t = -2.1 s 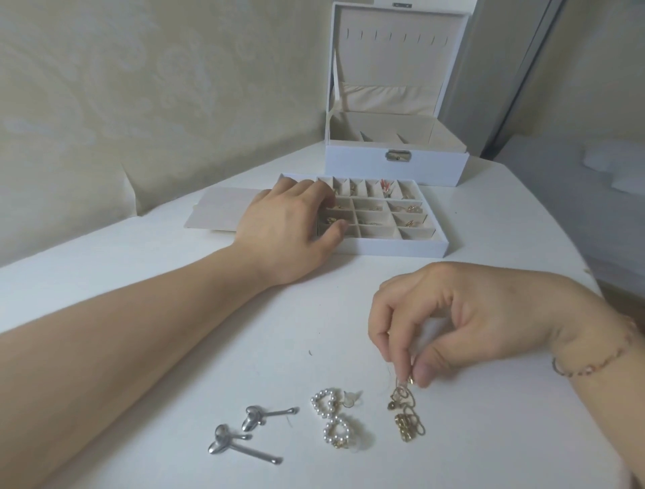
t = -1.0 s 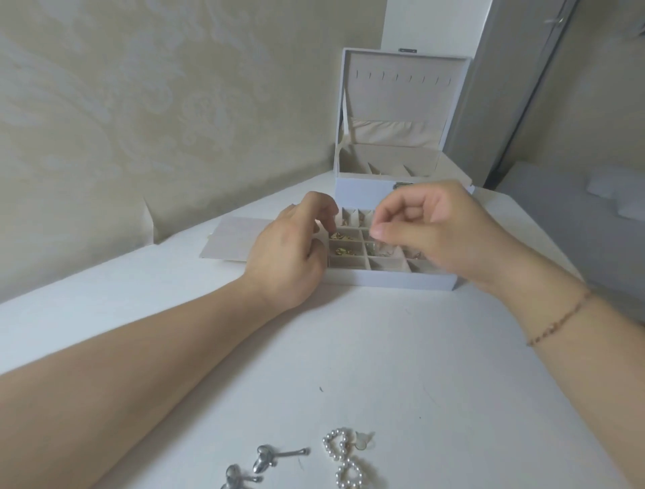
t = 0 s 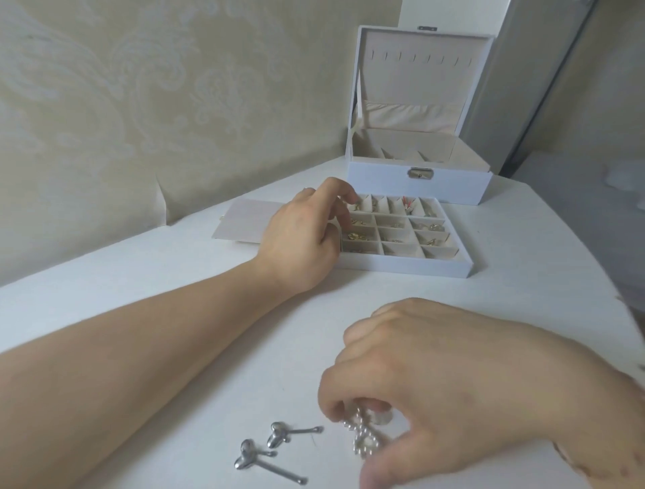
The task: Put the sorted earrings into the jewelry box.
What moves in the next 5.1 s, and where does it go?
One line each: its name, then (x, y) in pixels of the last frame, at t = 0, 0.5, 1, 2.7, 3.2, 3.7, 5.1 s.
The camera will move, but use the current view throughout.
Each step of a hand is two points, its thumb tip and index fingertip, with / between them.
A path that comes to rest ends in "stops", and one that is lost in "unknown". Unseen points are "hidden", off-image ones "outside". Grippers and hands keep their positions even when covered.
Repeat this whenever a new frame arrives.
pearl heart earrings: (363, 432) (365, 384) (393, 371) (393, 253) (393, 253) hidden hidden
right hand: (348, 451)/(318, 376) (338, 408)/(343, 387) (362, 357)/(378, 365) (404, 240)/(397, 238) unknown

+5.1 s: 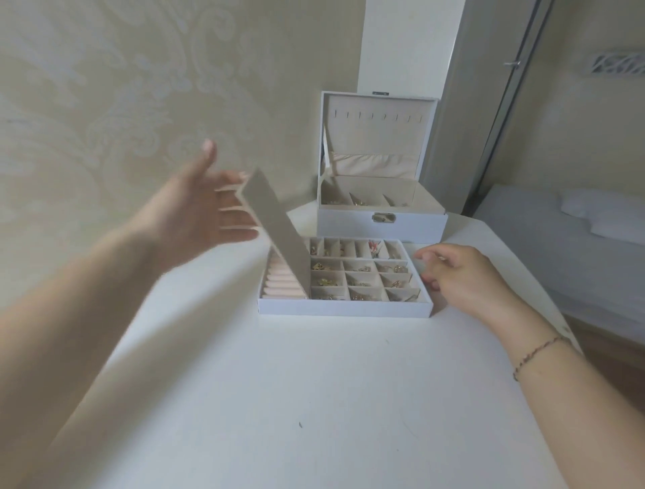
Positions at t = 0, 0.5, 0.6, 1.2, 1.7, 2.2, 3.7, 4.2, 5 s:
jewelry tray with compartments and flap: (345, 278) (345, 278) (345, 278) (346, 277) (345, 273) (373, 305) (424, 362) stops
left hand: (219, 142)/(257, 182) (337, 290)/(335, 258) (340, 289)/(336, 260) (338, 291)/(346, 263) (331, 287)/(330, 271) (315, 240)/(321, 227) (333, 256)/(333, 228) (339, 304)/(350, 287) (333, 309)/(350, 289)
right hand: (426, 253)/(412, 261) (410, 275)/(396, 259) (407, 281)/(395, 260) (351, 308)/(354, 263) (338, 307)/(344, 255) (374, 356)/(370, 281) (468, 304)/(494, 333) (460, 310)/(504, 336) (450, 297)/(490, 318)

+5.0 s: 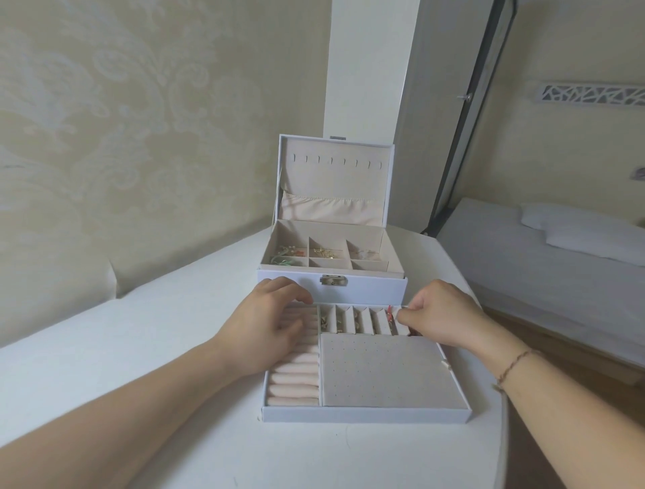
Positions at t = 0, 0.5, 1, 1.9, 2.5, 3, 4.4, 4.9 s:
jewelry tray with compartments and flap: (363, 363) (363, 363) (363, 363) (363, 363) (363, 363) (363, 363) (363, 301) (335, 242)
left hand: (292, 321)/(308, 303) (296, 319)/(309, 303) (295, 320)/(308, 303) (295, 319)/(309, 305) (293, 320)/(309, 305) (295, 320)/(309, 306) (295, 358)/(265, 242) (292, 258)/(290, 220)
right hand: (393, 307)/(423, 325) (396, 314)/(420, 329) (389, 318)/(390, 322) (390, 313)/(395, 326) (390, 315)/(385, 310) (403, 323)/(395, 317) (446, 370)/(435, 288) (377, 266)/(375, 241)

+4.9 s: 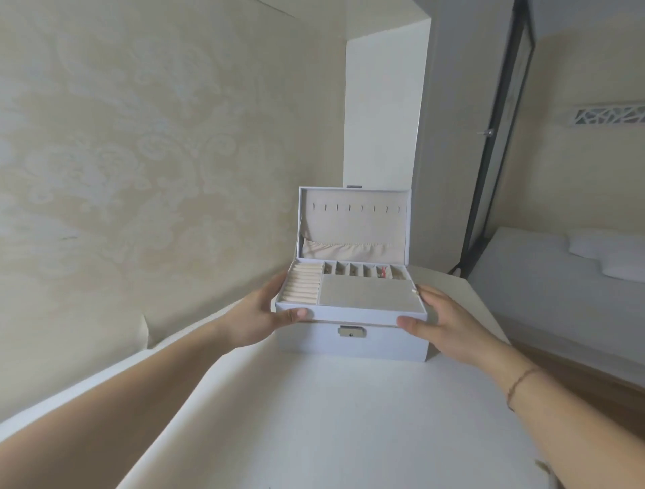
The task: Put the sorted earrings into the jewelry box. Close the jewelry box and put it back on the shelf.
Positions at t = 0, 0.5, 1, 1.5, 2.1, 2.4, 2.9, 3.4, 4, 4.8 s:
white jewelry box with metal clasp: (353, 299) (353, 299) (353, 299) (352, 302) (349, 308) (349, 308) (353, 309) (361, 295) outside outside
left hand: (308, 309)/(307, 271) (314, 311)/(305, 278) (288, 289)/(285, 275) (262, 273)/(279, 269) (289, 293)/(294, 277) (290, 294)/(292, 276) (325, 343)/(305, 302) (340, 330)/(311, 293) outside outside
right hand: (396, 316)/(393, 289) (396, 318)/(406, 284) (426, 223)/(424, 233) (449, 247)/(426, 249) (414, 301)/(420, 274) (412, 302)/(405, 279) (387, 347)/(413, 284) (397, 322)/(420, 278) outside outside

